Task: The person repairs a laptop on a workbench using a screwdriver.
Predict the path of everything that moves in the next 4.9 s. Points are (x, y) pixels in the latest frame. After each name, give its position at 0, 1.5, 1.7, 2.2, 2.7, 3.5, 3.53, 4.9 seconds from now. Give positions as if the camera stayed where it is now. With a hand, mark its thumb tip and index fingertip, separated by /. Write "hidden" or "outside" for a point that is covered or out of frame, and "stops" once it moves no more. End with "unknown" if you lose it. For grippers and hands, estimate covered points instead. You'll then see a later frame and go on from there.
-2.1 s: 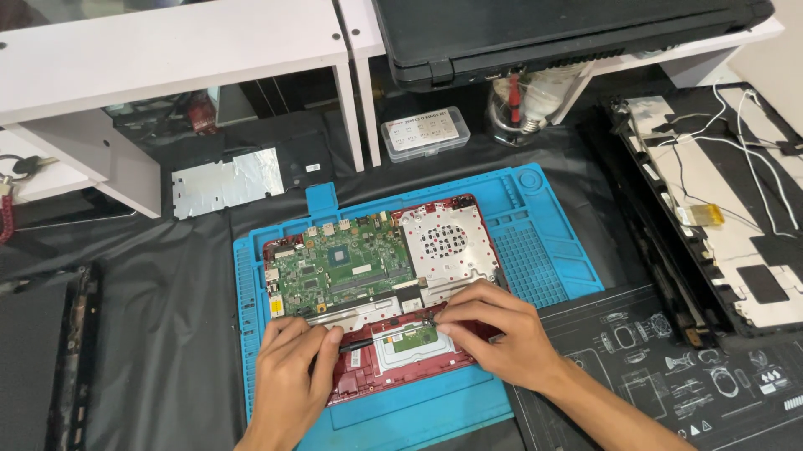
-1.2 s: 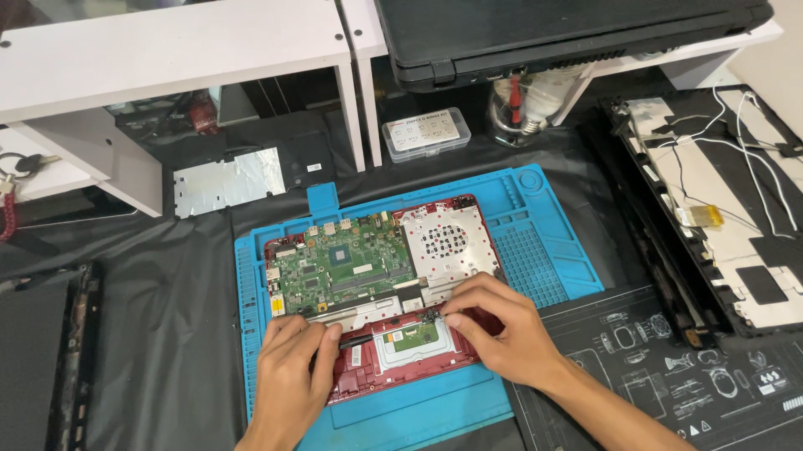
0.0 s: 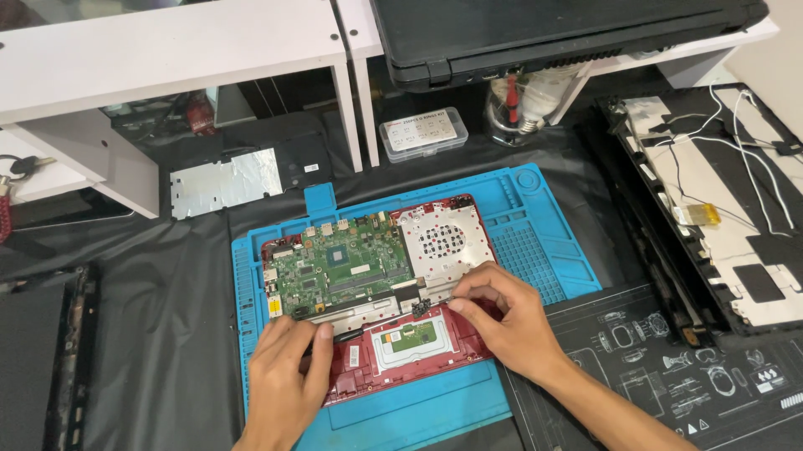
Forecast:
black precision screwdriver with blue cap: (351, 335) (408, 273) (414, 271) (432, 288) hidden hidden hidden (376, 294)
left hand: (326, 328)/(319, 342) (426, 272)/(396, 269) (439, 270)/(405, 260) (445, 305)/(433, 277) (440, 292)/(441, 263) (468, 324)/(477, 268) (470, 325)/(478, 273) (348, 297)/(350, 285)
right hand: (454, 304)/(458, 296) (459, 309)/(452, 289) (470, 293)/(457, 282) (467, 294)/(460, 281) (467, 295)/(458, 285) (472, 297)/(467, 278) (472, 297)/(466, 278) (454, 316)/(462, 303)

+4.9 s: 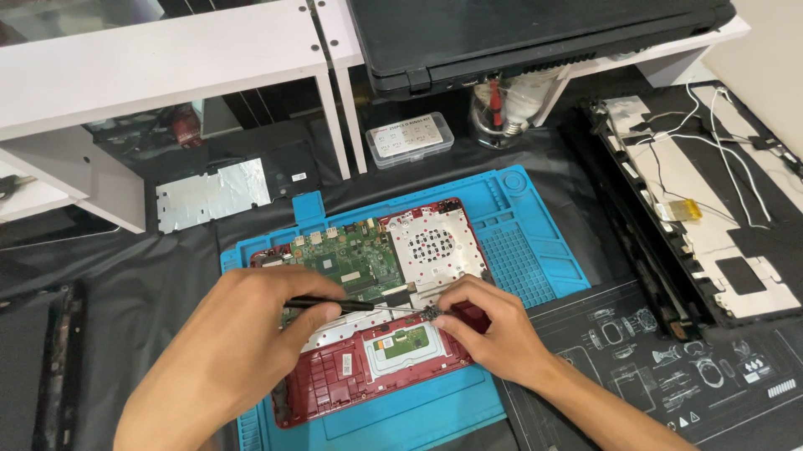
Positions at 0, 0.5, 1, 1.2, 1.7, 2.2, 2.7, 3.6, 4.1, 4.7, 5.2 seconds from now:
left hand: (330, 311)/(331, 298) (322, 316)/(324, 308) (320, 311)/(322, 305) (322, 311)/(325, 302) (325, 308)/(327, 301) (327, 310)/(329, 303) (328, 306)/(334, 290) (345, 311)/(345, 299) stops
right hand: (438, 323)/(447, 310) (436, 330)/(449, 316) (434, 331)/(435, 312) (434, 332)/(434, 312) (436, 332)/(435, 317) (436, 331)/(430, 312) (432, 337)/(437, 309) (436, 326)/(438, 310) (434, 329)/(440, 315) stops

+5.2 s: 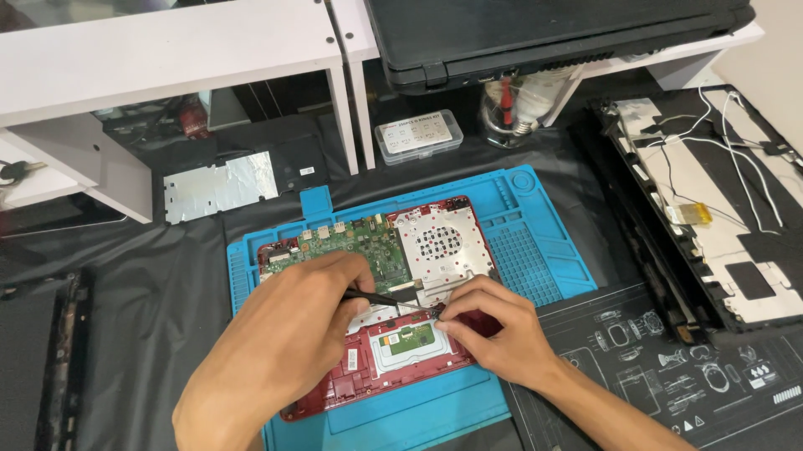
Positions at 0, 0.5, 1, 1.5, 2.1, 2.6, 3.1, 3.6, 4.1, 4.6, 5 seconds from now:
black precision screwdriver with blue cap: (381, 299) (366, 296) (355, 294) (370, 294) (358, 292) (352, 291) (352, 289) (353, 287) (356, 286) (364, 292) (387, 280)
left hand: (360, 302)/(356, 295) (341, 300)/(342, 283) (324, 300)/(324, 287) (342, 295)/(344, 278) (329, 296)/(326, 285) (321, 296)/(319, 280) (321, 297)/(324, 278) (322, 292)/(321, 275) (326, 291)/(326, 277) (350, 294)/(339, 275) (412, 283)/(390, 280)
right hand: (441, 328)/(447, 317) (447, 317)/(451, 307) (448, 316)/(448, 304) (447, 319)/(448, 307) (448, 315)/(448, 304) (449, 313)/(450, 303) (453, 308)/(451, 299) (452, 309)/(453, 299) (452, 308)/(452, 299) (452, 310)/(453, 301) (443, 322)/(441, 302)

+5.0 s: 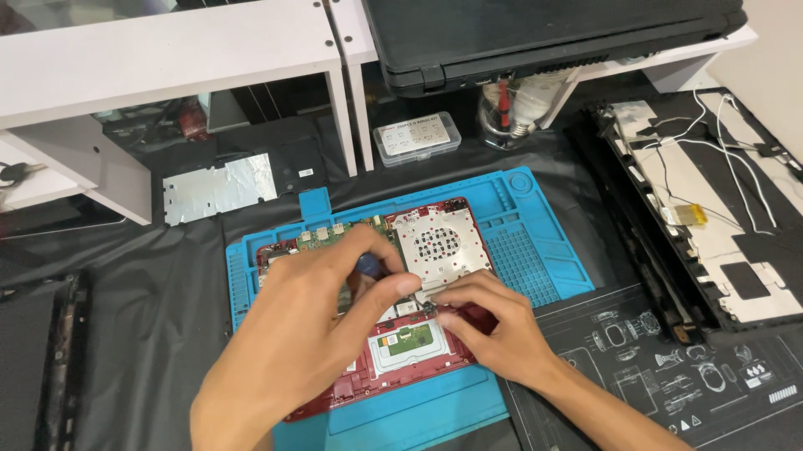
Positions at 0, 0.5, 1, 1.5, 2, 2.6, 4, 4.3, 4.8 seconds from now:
black precision screwdriver with blue cap: (385, 278) (407, 275) (420, 288) hidden hidden hidden (387, 291) (397, 298) (392, 296)
left hand: (410, 280)/(388, 278) (430, 278)/(407, 268) (436, 298)/(423, 280) (420, 323)/(420, 285) (428, 321)/(436, 272) (426, 297)/(417, 279) (368, 284)/(366, 278) (384, 289)/(380, 283) (376, 292)/(372, 290)
right hand: (441, 320)/(439, 301) (456, 301)/(445, 292) (455, 301)/(446, 292) (457, 301)/(446, 292) (459, 304)/(447, 294) (457, 304)/(445, 296) (450, 306)/(445, 292) (451, 310)/(444, 295) (453, 302)/(448, 293)

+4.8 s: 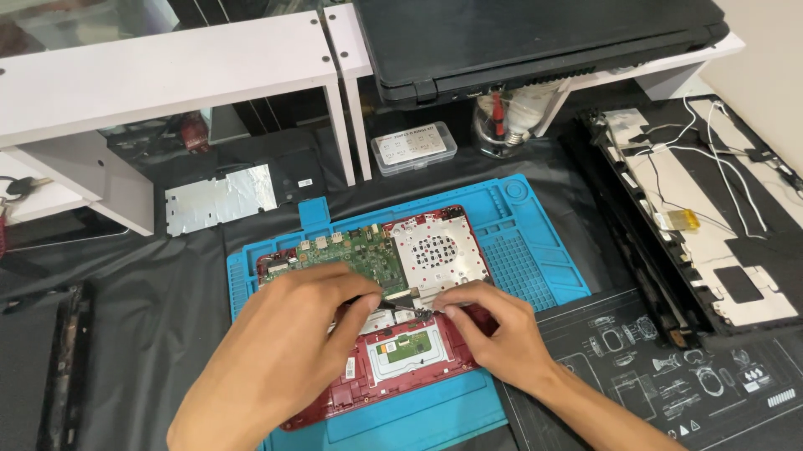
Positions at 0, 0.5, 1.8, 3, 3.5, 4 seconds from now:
black precision screwdriver with blue cap: (386, 306) (361, 330) (309, 335) (317, 413) (324, 430) (328, 434)
left hand: (370, 302)/(367, 299) (342, 331)/(347, 319) (282, 340)/(292, 326) (288, 433)/(294, 409) (301, 449)/(301, 427) outside/(300, 432)
right hand: (449, 310)/(444, 301) (443, 334)/(436, 327) (416, 386)/(412, 378) (460, 351)/(450, 349) (453, 355)/(441, 352) (448, 357)/(438, 354)

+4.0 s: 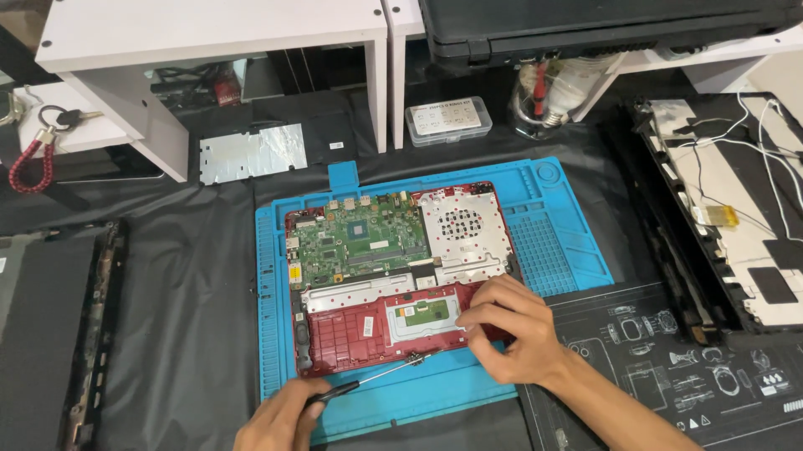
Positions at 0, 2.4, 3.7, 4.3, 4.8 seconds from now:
black precision screwdriver with blue cap: (345, 388) hidden hidden hidden (320, 356)
right hand: (476, 325)/(467, 321) (434, 360)/(424, 350) (431, 365)/(430, 354) (431, 385)/(446, 376) (443, 367)/(449, 356)

